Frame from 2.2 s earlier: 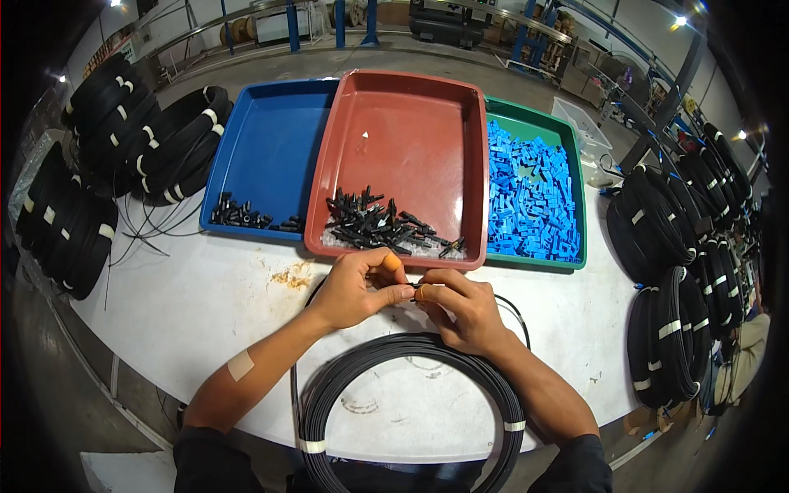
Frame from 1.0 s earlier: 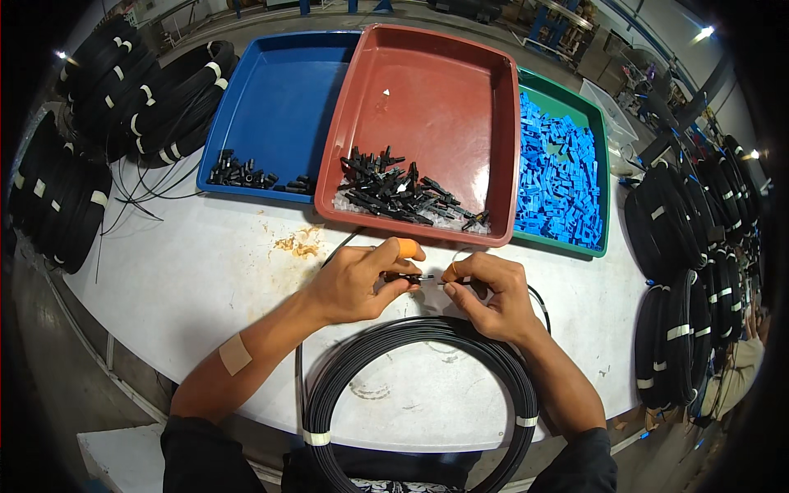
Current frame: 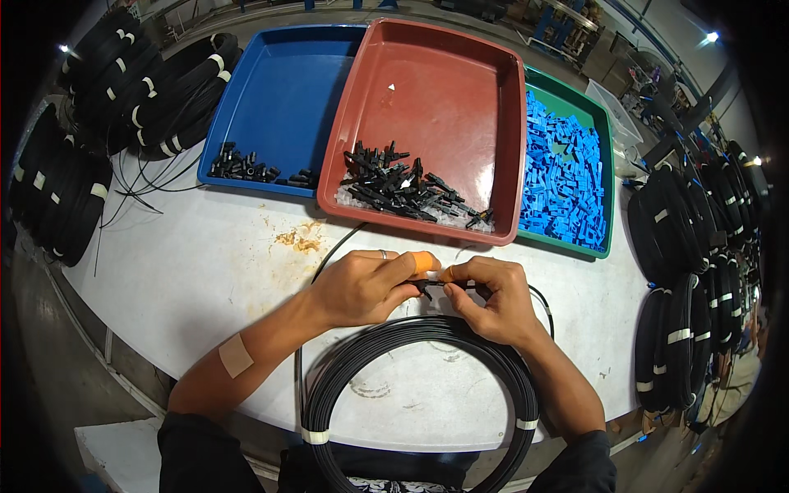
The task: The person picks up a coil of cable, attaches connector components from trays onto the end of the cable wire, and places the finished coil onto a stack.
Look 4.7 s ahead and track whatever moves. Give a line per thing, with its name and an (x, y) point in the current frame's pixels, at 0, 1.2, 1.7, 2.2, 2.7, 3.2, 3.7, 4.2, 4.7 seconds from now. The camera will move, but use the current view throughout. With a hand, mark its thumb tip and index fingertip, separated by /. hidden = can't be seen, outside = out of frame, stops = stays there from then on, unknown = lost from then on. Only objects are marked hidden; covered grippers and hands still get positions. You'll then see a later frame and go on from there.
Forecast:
black connector body: (420, 285) (408, 268) (419, 281) (442, 278) (450, 285) (450, 275) (435, 276) (447, 282) (441, 275)
left hand: (412, 294)/(420, 266) (424, 282)/(407, 249) (440, 291)/(424, 258) (435, 289)/(429, 278) (443, 291)/(435, 293) (439, 281)/(437, 272) (429, 283)/(423, 272) (421, 287)/(428, 289) (424, 280)/(421, 283)
right hand: (452, 289)/(448, 281) (452, 284)/(457, 264) (462, 292)/(461, 285) (449, 283)/(453, 275) (471, 284)/(467, 280) (454, 279)/(457, 271) (453, 284)/(452, 276) (467, 288)/(456, 282) (447, 282)/(452, 271)

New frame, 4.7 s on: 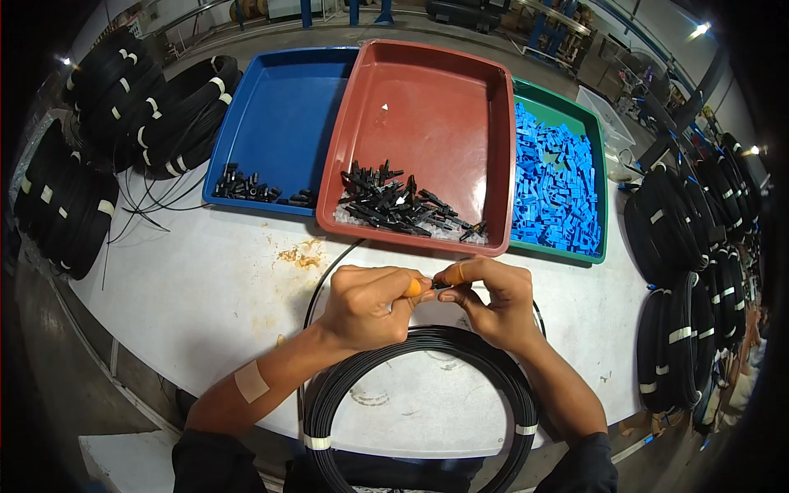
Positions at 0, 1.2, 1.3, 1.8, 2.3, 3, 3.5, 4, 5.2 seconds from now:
coil of black cable: (420, 413) (421, 413) (421, 413) (421, 413) (423, 414) (424, 411) (425, 397) (425, 398) (421, 411)
black connector body: (435, 286) (412, 285) (412, 288) (417, 288) (409, 293) (402, 303) (403, 303) (402, 303) (431, 270)
left hand: (419, 291)/(416, 294) (405, 290)/(406, 247) (411, 294)/(409, 241) (413, 295)/(412, 240) (407, 299)/(406, 247) (414, 239)/(418, 223) (433, 233)/(446, 237) (446, 226)/(447, 220) (404, 266)/(406, 254)
right hand: (441, 292)/(446, 282) (462, 307)/(431, 286) (463, 312)/(425, 288) (468, 308)/(429, 283) (459, 311)/(422, 290) (432, 308)/(426, 292) (432, 309)/(429, 293) (431, 309)/(428, 295) (452, 284)/(452, 267)

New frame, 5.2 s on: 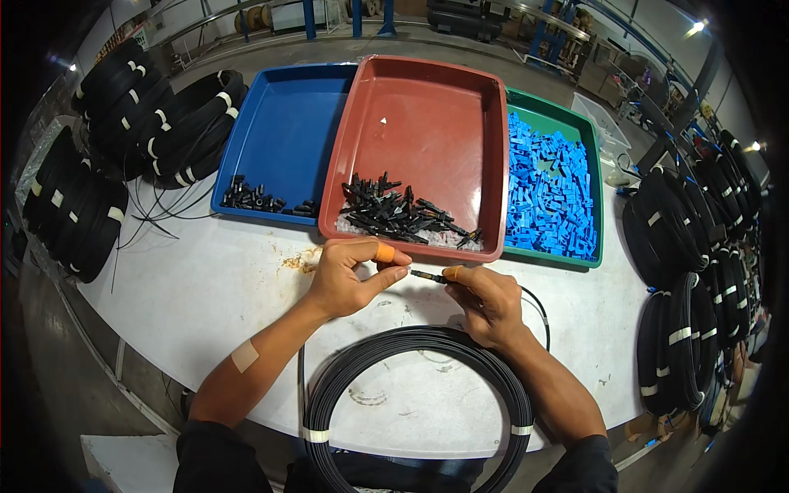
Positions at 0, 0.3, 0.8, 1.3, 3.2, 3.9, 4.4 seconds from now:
coil of black cable: (418, 412) (418, 411) (417, 412) (417, 411) (422, 413) (425, 402) (429, 387)
black connector body: (428, 276) (428, 277) (428, 278) (427, 281) (421, 287) (395, 298) (392, 298)
small clear cap: (408, 267) (409, 271) (410, 272) (411, 276) (403, 286) hidden hidden
left hand: (401, 273)/(404, 261) (401, 275)/(401, 267) (400, 276)/(401, 269) (402, 280)/(404, 273) (394, 289)/(397, 259) (475, 239)/(488, 220) (551, 230)/(559, 220)
right hand: (448, 290)/(447, 273) (448, 290)/(447, 274) (449, 290)/(448, 274) (448, 292)/(448, 281) (443, 291)/(443, 282) (414, 304)/(412, 294) (416, 305)/(407, 294)

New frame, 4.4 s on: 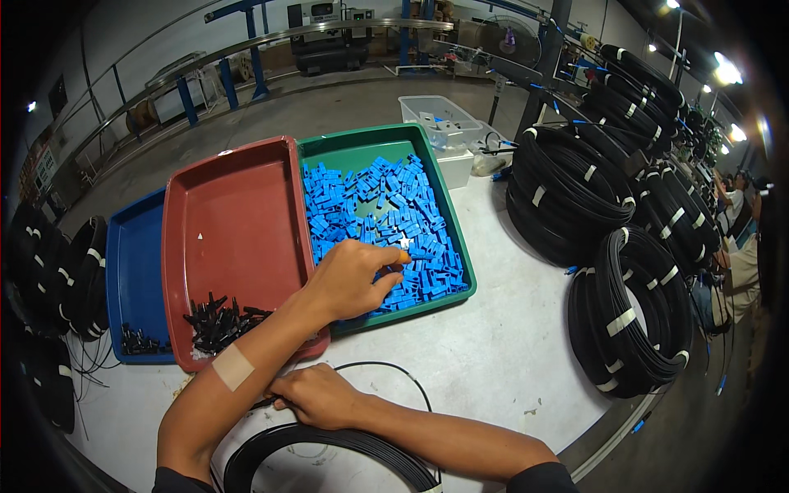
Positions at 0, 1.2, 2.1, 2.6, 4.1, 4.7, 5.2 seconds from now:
coil of black cable: (330, 471) (341, 479) outside outside outside outside outside
black connector body: (263, 403) hidden (273, 387) (268, 386) (273, 386) (270, 394) (276, 390)
blue connector housing: hidden hidden (227, 375) (237, 390) (238, 392) (249, 402) (262, 394)
left hand: (397, 279)/(404, 262) (400, 236)/(405, 216) (238, 383)/(226, 364) (244, 396)/(240, 383) (247, 399)/(233, 388) (259, 406)/(242, 398) (260, 408)/(237, 385)
right hand: (287, 403)/(276, 395) (284, 399)/(279, 387) (294, 392)/(282, 381) (313, 399)/(268, 388) (299, 388)/(282, 380) (303, 387)/(281, 381) (296, 391)/(278, 383)

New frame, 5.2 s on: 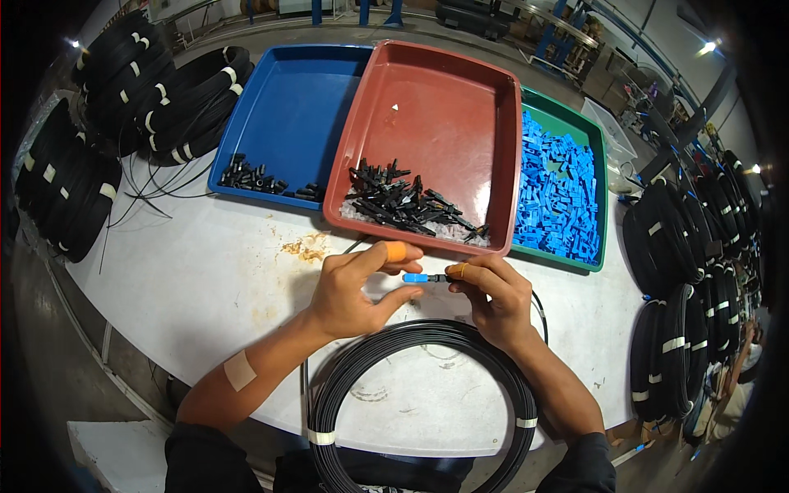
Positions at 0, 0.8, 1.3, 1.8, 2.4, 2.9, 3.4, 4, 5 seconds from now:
black connector body: (436, 279) (442, 296) (441, 301) (434, 278) (407, 262) (420, 282) (413, 275) (421, 286) (424, 285)
blue connector housing: (415, 279) (422, 303) (422, 306) hidden hidden hidden hidden hidden hidden
left hand: (417, 291)/(413, 257) (425, 309)/(425, 265) (425, 313)/(431, 273) (423, 293)/(420, 279) (398, 269)/(398, 252) (413, 294)/(406, 283) (402, 276)/(405, 267) (407, 292)/(405, 286) (411, 288)/(415, 283)
right hand: (452, 288)/(451, 271) (462, 296)/(470, 292) (459, 303)/(464, 303) (451, 286)/(451, 275) (418, 273)/(418, 265) (435, 279)/(427, 276) (437, 282)/(428, 273) (422, 294)/(430, 282) (439, 286)/(439, 284)

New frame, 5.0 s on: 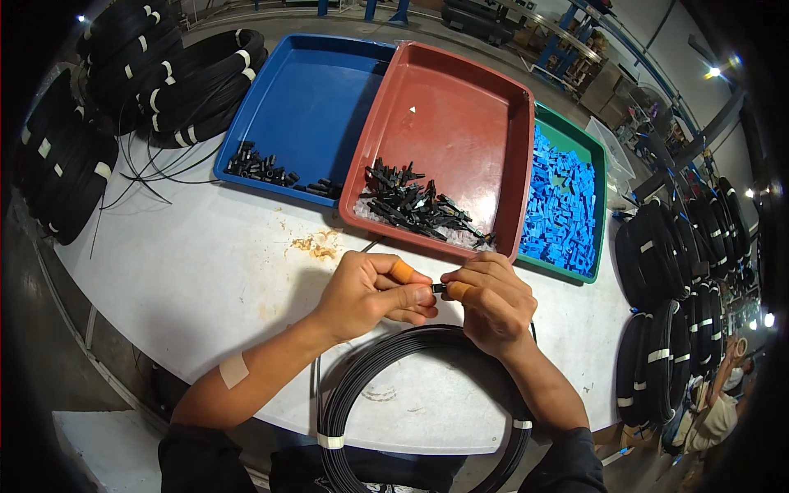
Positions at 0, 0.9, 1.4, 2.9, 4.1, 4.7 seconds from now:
left hand: (424, 291)/(426, 285) (430, 296)/(434, 293) (418, 295)/(417, 289) (423, 291)/(426, 289) (432, 308)/(434, 301) (417, 291)/(414, 287)
right hand: (450, 290)/(454, 289) (464, 293)/(459, 294) (437, 294)/(446, 281) (452, 287)/(453, 290) (465, 291)/(461, 297) (443, 289)/(449, 273)

